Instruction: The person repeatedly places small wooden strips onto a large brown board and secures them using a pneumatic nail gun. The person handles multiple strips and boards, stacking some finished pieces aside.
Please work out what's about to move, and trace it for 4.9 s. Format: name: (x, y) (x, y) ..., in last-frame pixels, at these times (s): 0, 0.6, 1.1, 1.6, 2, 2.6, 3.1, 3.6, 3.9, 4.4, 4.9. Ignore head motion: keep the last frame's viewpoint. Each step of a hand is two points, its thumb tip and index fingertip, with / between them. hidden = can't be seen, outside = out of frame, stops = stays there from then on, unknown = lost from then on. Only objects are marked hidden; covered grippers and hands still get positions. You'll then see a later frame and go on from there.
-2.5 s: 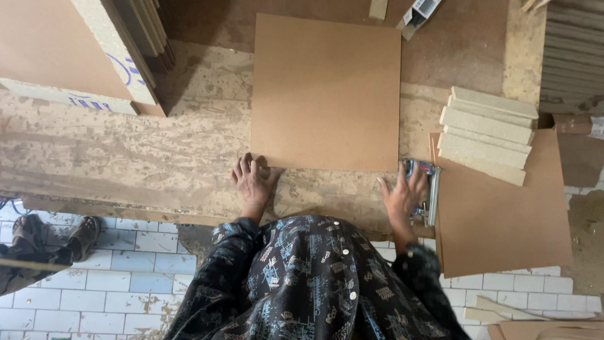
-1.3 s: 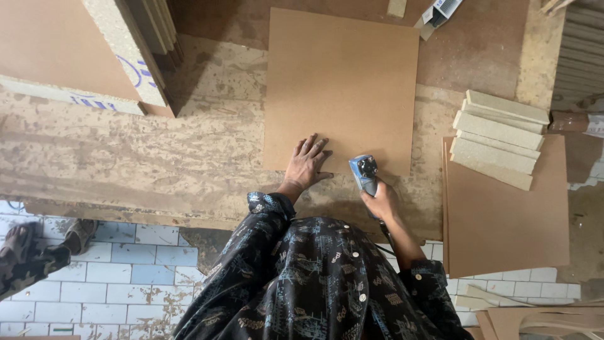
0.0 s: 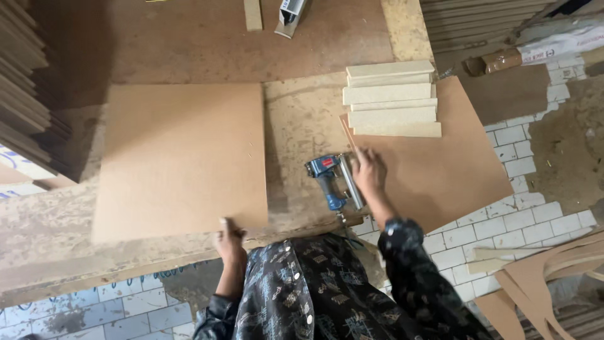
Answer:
square brown board: (182, 159) (185, 157) (176, 148) (198, 127) stops
pale wooden strip: (393, 117) (394, 117) (320, 195) (236, 219) (218, 219) (218, 202) (215, 202) (219, 200) hidden hidden hidden
left hand: (223, 219)/(229, 224) (228, 209)/(240, 213) (181, 215)/(184, 220) (187, 206)/(193, 206) (183, 244)/(167, 232) (171, 217)/(153, 203) (166, 215)/(153, 204) (167, 214)/(153, 205) (165, 213)/(153, 205) (162, 213)/(152, 204) (207, 208)/(200, 190)
right hand: (354, 159)/(358, 146) (402, 103)/(390, 100) (311, 198)/(310, 188) (221, 238)/(210, 216) (261, 214)/(266, 194) (274, 192)/(279, 175) (268, 193)/(275, 175) stops

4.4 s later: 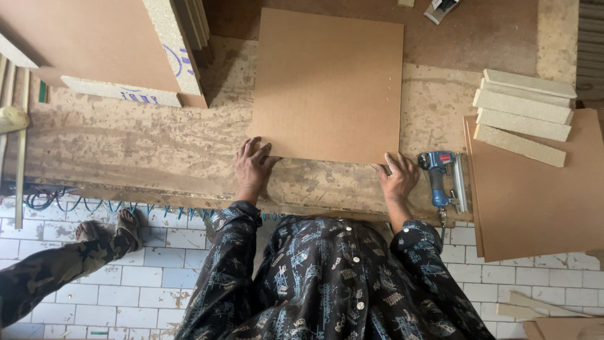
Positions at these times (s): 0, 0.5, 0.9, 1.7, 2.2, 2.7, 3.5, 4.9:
square brown board: (327, 86) (327, 86) (326, 86) (326, 86) (324, 85) (326, 86) (323, 92) (308, 97)
blue pneumatic nail gun: (442, 176) (442, 176) (443, 174) (340, 160) (359, 162) (360, 160) (487, 173) (487, 138)
left hand: (277, 159)/(269, 148) (316, 167)/(312, 148) (320, 163)/(320, 145) (319, 162)/(317, 135) (319, 164)/(318, 135) (319, 163)/(318, 135) (407, 142)/(410, 134) (462, 126)/(469, 139)
right hand: (374, 166)/(387, 155) (373, 166)/(387, 155) (419, 180)/(444, 165) (329, 165)/(341, 169) (349, 165)/(361, 167) (349, 163)/(360, 167) (516, 182)/(483, 164) (513, 134)/(485, 132)

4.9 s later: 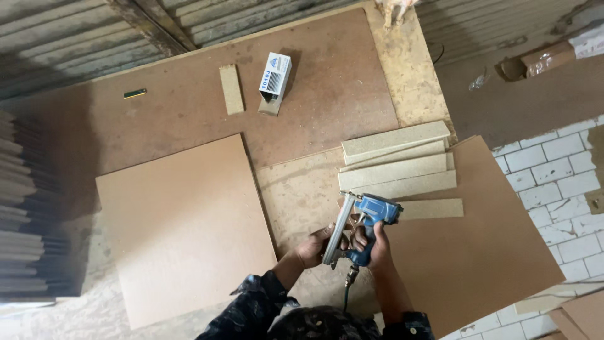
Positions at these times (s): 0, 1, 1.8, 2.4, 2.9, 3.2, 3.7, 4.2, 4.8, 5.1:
blue pneumatic nail gun: (363, 225) (363, 178) (333, 219) (327, 224) (329, 228) (332, 236) (345, 238) (361, 317) outside outside
silver strip of staples: hidden hidden hidden hidden (262, 98) (261, 97) (257, 170) (314, 284) outside outside
left hand: (330, 224)/(347, 230) (271, 183)/(274, 177) (268, 96)/(264, 86) (266, 98)/(262, 93) (257, 108)/(254, 103) (261, 102)/(257, 97) (248, 189)/(249, 184) (304, 308)/(303, 296) outside outside
right hand: (381, 221)/(357, 222) (380, 159)/(352, 165) (341, 213)/(329, 220) (329, 220)/(319, 225) (330, 226)/(325, 231) (332, 234)/(330, 240) (361, 226)/(337, 225) (392, 303)/(348, 276) outside outside

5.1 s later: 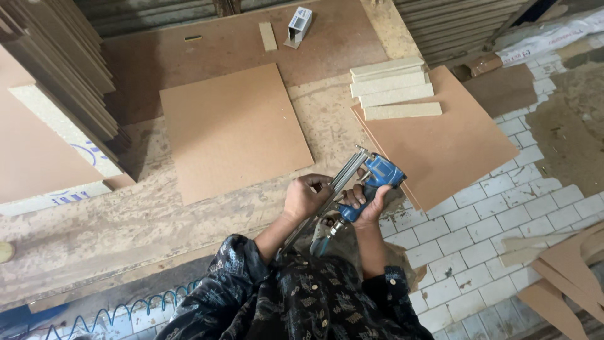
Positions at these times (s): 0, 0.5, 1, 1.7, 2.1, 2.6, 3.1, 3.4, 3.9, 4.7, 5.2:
square brown board: (236, 131) (236, 131) (236, 131) (236, 131) (233, 131) (232, 127) (233, 129) (236, 135) (234, 136) (80, 184) (0, 167)
blue pneumatic nail gun: (367, 184) (344, 188) (332, 186) (310, 182) (307, 181) (266, 182) (315, 165) (342, 147) (345, 151) stops
pale wooden strip: hidden hidden hidden hidden hidden hidden hidden hidden (248, 192) (24, 164) hidden
silver strip of staples: (343, 172) (328, 181) hidden hidden hidden hidden hidden hidden hidden hidden hidden
left hand: (330, 188)/(330, 180) (318, 193)/(317, 188) (290, 228)/(286, 193) (319, 199)/(308, 168) (258, 200)/(245, 184) (240, 204)/(233, 189) (238, 203)/(233, 190) (240, 206)/(234, 189) (237, 198)/(228, 178) outside unknown
right hand: (392, 188)/(358, 171) (373, 193)/(342, 182) (356, 189)/(331, 182) (336, 195)/(311, 189) (305, 181)/(304, 183) (259, 185)/(279, 194) (306, 170)/(321, 170) (331, 154)/(343, 139) (298, 160)/(303, 152) (332, 164)/(325, 165) (365, 184)/(363, 187)

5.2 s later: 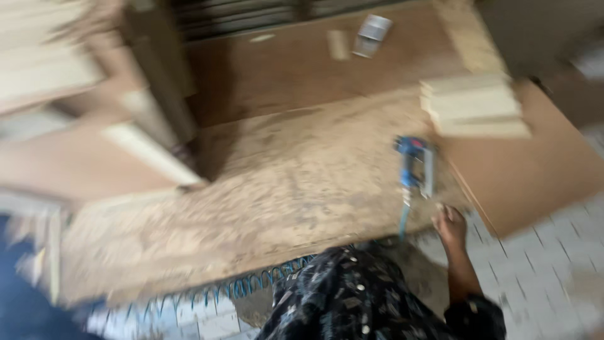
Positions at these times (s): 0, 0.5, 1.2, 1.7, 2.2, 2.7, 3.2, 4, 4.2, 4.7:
square brown board: (519, 156) (524, 154) (556, 143) outside (476, 85) (303, 141) (306, 151) stops
pale wooden strip: (470, 106) (470, 106) (466, 95) (404, 121) (337, 202) (330, 210) (330, 210) (332, 211) (332, 211) hidden
right hand: (440, 200)/(435, 203) (494, 215)/(521, 231) (555, 223)/(554, 223) outside (539, 188)/(538, 179) (374, 174)/(378, 160) (381, 187)/(381, 170) (375, 200)/(379, 183) stops

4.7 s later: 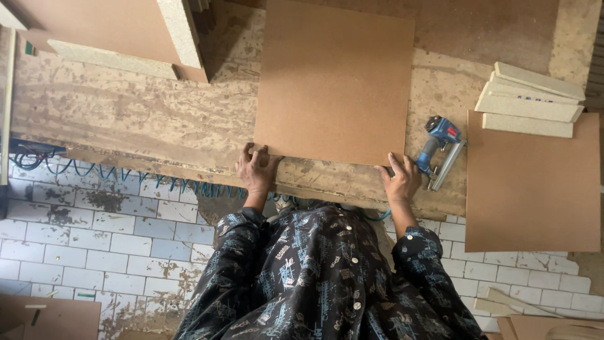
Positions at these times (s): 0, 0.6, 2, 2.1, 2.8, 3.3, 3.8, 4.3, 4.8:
blue pneumatic nail gun: (441, 146) (441, 146) (359, 163) (361, 164) (440, 161) (437, 170) stops
square brown board: (335, 83) (338, 84) (318, 79) (317, 79) (340, 85) (334, 33) (386, 37) (350, 46) (336, 46)
pale wooden strip: (528, 109) (528, 109) (528, 109) (528, 109) (528, 109) (528, 109) (530, 106) (489, 111) (488, 112)
left hand: (282, 159)/(264, 149) (281, 159)/(264, 149) (316, 172)/(318, 156) (317, 171)/(318, 156) (272, 108)/(253, 110) (307, 128)/(303, 137) (368, 125)/(367, 127) (365, 122)/(372, 131) (249, 129)/(249, 129)
right hand: (377, 168)/(391, 154) (377, 172)/(394, 155) (359, 179)/(363, 172) (363, 179)/(366, 172) (424, 175)/(445, 164) (472, 141)/(485, 144) (493, 98)/(529, 113) (483, 125)/(474, 127) (448, 116)/(489, 123)

